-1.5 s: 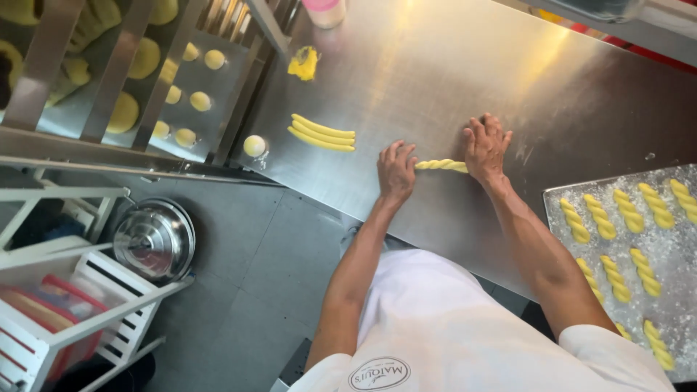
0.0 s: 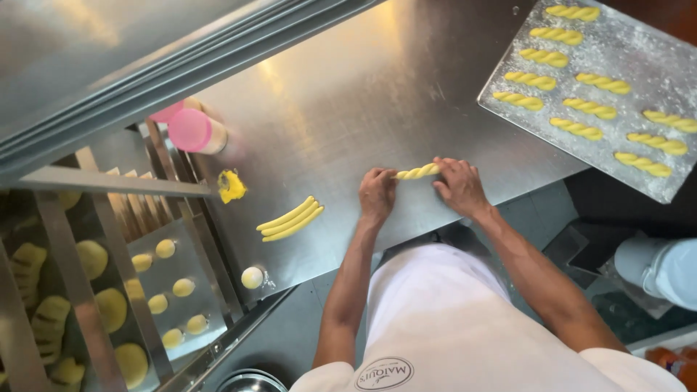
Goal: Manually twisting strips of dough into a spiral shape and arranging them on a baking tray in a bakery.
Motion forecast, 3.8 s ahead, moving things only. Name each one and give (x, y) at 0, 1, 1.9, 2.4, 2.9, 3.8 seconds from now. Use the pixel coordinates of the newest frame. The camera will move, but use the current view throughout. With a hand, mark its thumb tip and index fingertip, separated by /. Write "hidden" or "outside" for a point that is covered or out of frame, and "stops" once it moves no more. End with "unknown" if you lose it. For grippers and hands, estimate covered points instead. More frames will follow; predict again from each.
yellow dough strip: (417, 172) (628, 67) (633, 56) (634, 53) (634, 59) (624, 55)
left hand: (395, 180)/(396, 174) (608, 72)/(619, 57) (603, 60)/(612, 50) (599, 60)/(609, 46) (595, 66)/(607, 56) (496, 289)/(487, 300)
right hand: (435, 185)/(434, 161) (621, 87)/(629, 70) (643, 74)/(648, 59) (644, 74)/(649, 59) (644, 73)/(650, 59) (465, 175)/(464, 174)

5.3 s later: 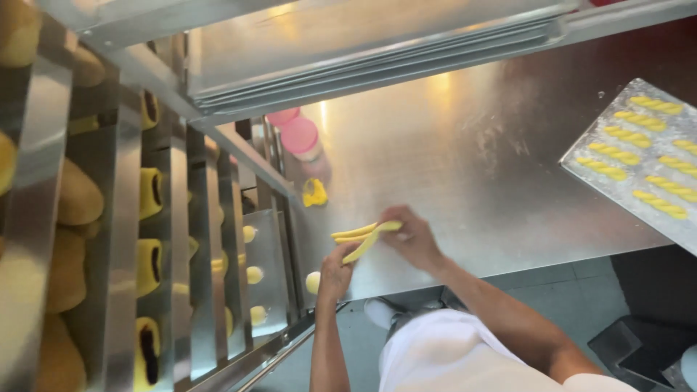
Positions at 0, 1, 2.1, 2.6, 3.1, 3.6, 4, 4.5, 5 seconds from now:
yellow dough strip: (369, 240) (469, 204) (449, 191) (473, 213) (464, 221) (489, 248) (488, 249) (493, 246) (496, 247)
left hand: (359, 259)/(360, 243) (459, 208)/(456, 205) (436, 202)/(428, 198) (447, 236)/(445, 230) (448, 242)/(444, 236) (457, 277)/(461, 268) (508, 283)/(513, 277) (512, 281)/(517, 272) (508, 286)/(515, 279)
right hand: (384, 235)/(384, 219) (478, 172)/(482, 155) (479, 160)/(473, 158) (494, 220)/(493, 201) (486, 184)/(493, 170) (523, 278)/(538, 256) (545, 265)/(535, 259) (548, 251)/(548, 241) (530, 259)/(541, 234)

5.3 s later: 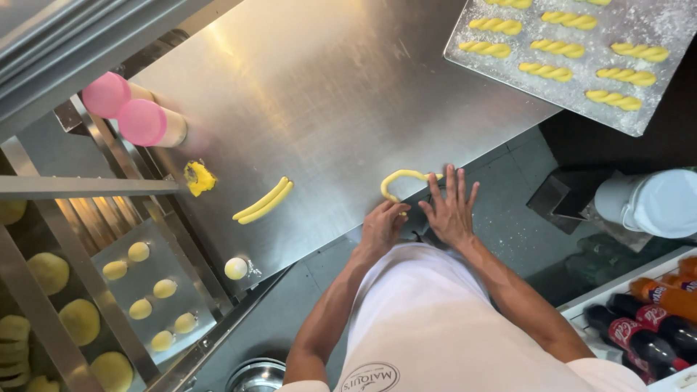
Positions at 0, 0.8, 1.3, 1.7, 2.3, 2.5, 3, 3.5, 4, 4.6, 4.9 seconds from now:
yellow dough strip: (401, 173) (393, 183) (392, 182) (387, 182) (364, 175) (375, 174) (379, 174) (384, 169) (382, 171) (378, 162) (379, 165)
left hand: (405, 217)/(409, 209) (410, 215)/(413, 205) (400, 208)/(404, 202) (387, 184)/(390, 178) (343, 179)/(335, 183) (350, 188)/(348, 193) (354, 186)/(353, 186) (365, 179)/(359, 178) (359, 176)/(356, 178) (353, 172)/(352, 175) (352, 173)/(351, 177)
right hand: (422, 202)/(430, 174) (415, 210)/(414, 205) (408, 210)/(405, 192) (400, 204)/(406, 177) (380, 177)/(367, 160) (395, 165)/(387, 156) (397, 167)/(384, 153) (411, 166)/(395, 155) (408, 171)/(395, 161) (404, 159)/(394, 150) (409, 158)/(400, 150)

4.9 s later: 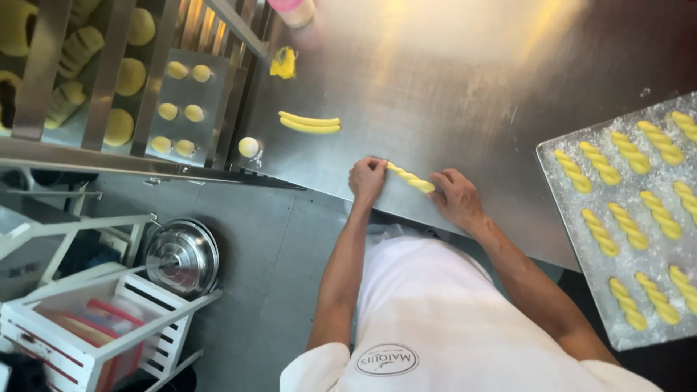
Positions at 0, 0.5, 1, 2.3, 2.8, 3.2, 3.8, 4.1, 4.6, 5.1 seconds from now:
yellow dough strip: (409, 177) (412, 177) (412, 178) (409, 174) (414, 179) (429, 183) (427, 165) (436, 170) (436, 176) (441, 178)
left hand: (386, 165)/(383, 167) (389, 160)/(380, 163) (376, 162)/(378, 160) (382, 184)/(388, 156) (393, 169)/(396, 165) (405, 181)/(408, 170) (400, 161)/(402, 159) (418, 171)/(419, 151) (415, 171)/(422, 165) (415, 167)/(425, 158)
right hand: (434, 194)/(434, 181) (458, 196)/(460, 193) (459, 195)/(462, 194) (439, 202)/(445, 199) (427, 187)/(427, 180) (450, 193)/(450, 175) (435, 172)/(452, 142) (443, 187)/(452, 156) (450, 185)/(450, 175) (456, 198)/(467, 179)

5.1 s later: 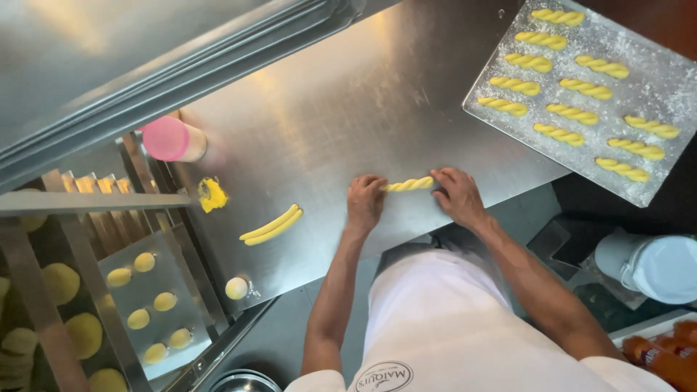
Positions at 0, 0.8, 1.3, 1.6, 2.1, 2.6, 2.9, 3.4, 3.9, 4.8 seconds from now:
yellow dough strip: (409, 185) (625, 44) (622, 43) (618, 46) (623, 42) (616, 41) stops
yellow dough strip: (274, 231) (274, 231) (274, 231) (274, 231) (274, 231) (274, 231) (274, 231) (287, 220) (273, 246) (376, 174)
left hand: (383, 193)/(385, 182) (613, 39)/(621, 28) (604, 42)/(614, 27) (600, 42)/(610, 33) (606, 36)/(617, 25) (559, 72)/(572, 61) (460, 152)/(467, 142) (300, 285)/(298, 282) (276, 259)/(258, 242) (370, 180)/(368, 176)
right hand: (435, 192)/(431, 172) (642, 55)/(651, 40) (650, 52)/(661, 29) (651, 51)/(653, 39) (653, 47)/(657, 34) (643, 64)/(647, 55) (497, 147)/(499, 145) (307, 216)/(311, 208) (278, 263)/(272, 260) (361, 130)/(360, 109)

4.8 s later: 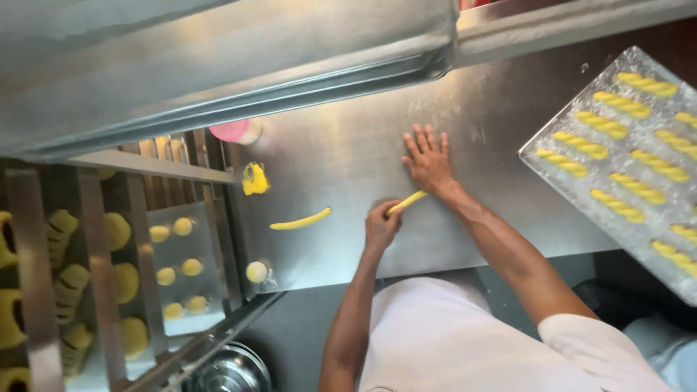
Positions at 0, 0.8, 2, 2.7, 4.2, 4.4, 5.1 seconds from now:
yellow dough strip: (408, 201) (425, 230) (409, 202) (424, 229) (406, 246) (405, 237) (415, 227)
left hand: (401, 208)/(400, 203) (385, 229)/(388, 225) (378, 221)/(375, 215) (378, 251)/(378, 244) (408, 255)/(407, 257) (405, 251)/(402, 254) (390, 237)/(388, 240)
right hand: (405, 158)/(409, 138) (450, 242)/(454, 236) (423, 167)/(428, 147) (437, 259)/(462, 237) (435, 264)/(443, 251) (393, 258)/(412, 230) (445, 225)/(439, 216)

